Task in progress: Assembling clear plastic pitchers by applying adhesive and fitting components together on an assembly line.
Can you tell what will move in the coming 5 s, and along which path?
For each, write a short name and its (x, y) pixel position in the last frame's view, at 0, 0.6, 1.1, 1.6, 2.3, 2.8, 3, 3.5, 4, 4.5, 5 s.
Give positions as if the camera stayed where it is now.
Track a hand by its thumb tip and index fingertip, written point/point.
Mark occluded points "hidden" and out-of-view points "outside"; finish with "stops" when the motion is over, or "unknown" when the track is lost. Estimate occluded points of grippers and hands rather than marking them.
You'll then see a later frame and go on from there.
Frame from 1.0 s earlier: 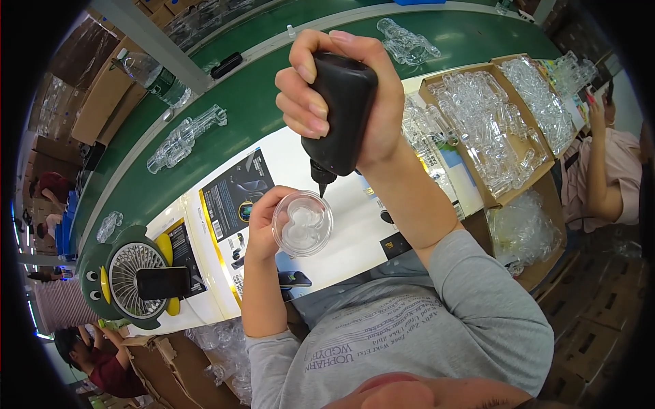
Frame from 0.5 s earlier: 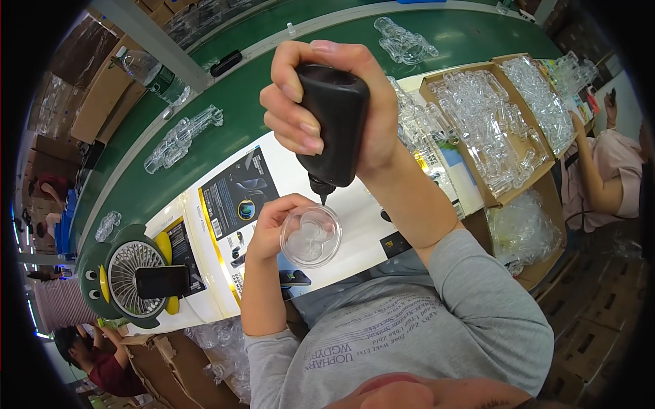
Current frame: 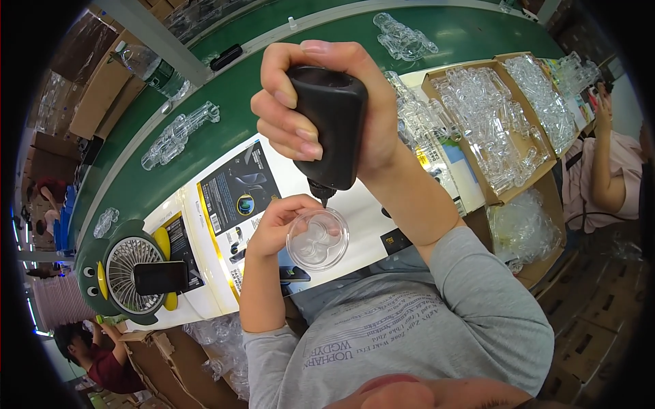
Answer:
black glue squeeze bottle: (326, 131) (311, 150) (313, 150) (317, 88) (279, 148) (283, 155) stops
clear plastic legs piece with round rim: (317, 239) (328, 246) (329, 244) (276, 205) (231, 182) (306, 145) (331, 137) (413, 67) (367, 45) (296, 121) (340, 191)
clear plastic nutcracker-shaped body with arms: (404, 39) (404, 39) (404, 39) (404, 39) (404, 39) (404, 39) (404, 39) (404, 39) (387, 33) (222, 77) (186, 156)
left hand: (303, 226)/(322, 212) (313, 233)/(326, 222) (315, 236)/(329, 214) (254, 187)/(278, 180) (201, 173)/(211, 156) (295, 169)/(270, 134) (274, 153)/(248, 123) (170, 119)/(162, 94) (152, 119)/(148, 102) (210, 83)/(241, 75) (122, 143)/(146, 100)
right hand: (321, 36)/(293, 99) (294, 58)/(273, 129) (299, 56)/(274, 128) (319, 50)/(298, 43) (290, 177)/(268, 173) (307, 181)/(293, 135) (334, 128)/(317, 114) (403, 48)/(396, 55) (368, 20)/(367, 26) (304, 133)/(290, 102) (323, 195)/(320, 181)

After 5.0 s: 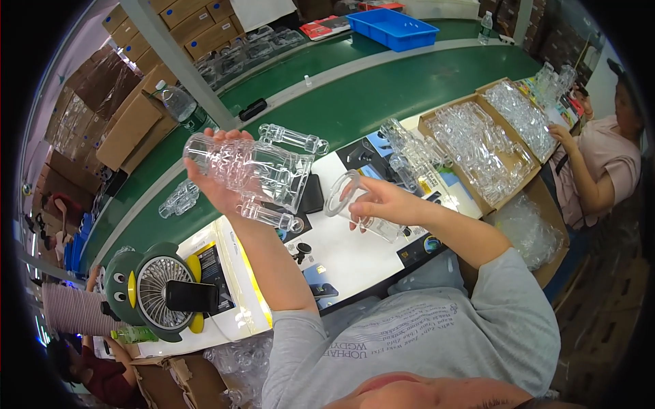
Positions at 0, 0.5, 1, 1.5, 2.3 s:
clear plastic legs piece with round rim: (362, 207) (363, 218) (367, 221) (355, 219) hidden
clear plastic nutcracker-shaped body with arms: (253, 172) (271, 182) (275, 184) (274, 197) (318, 291)
left hand: (188, 159)/(211, 130) (190, 172)/(219, 124) (195, 174)/(224, 125) (205, 194)/(210, 142) (178, 300)/(202, 297)
right hand: (351, 208)/(346, 202) (343, 216)/(334, 208) (345, 224)/(341, 216) (350, 249)/(346, 205) (348, 299)/(331, 267)

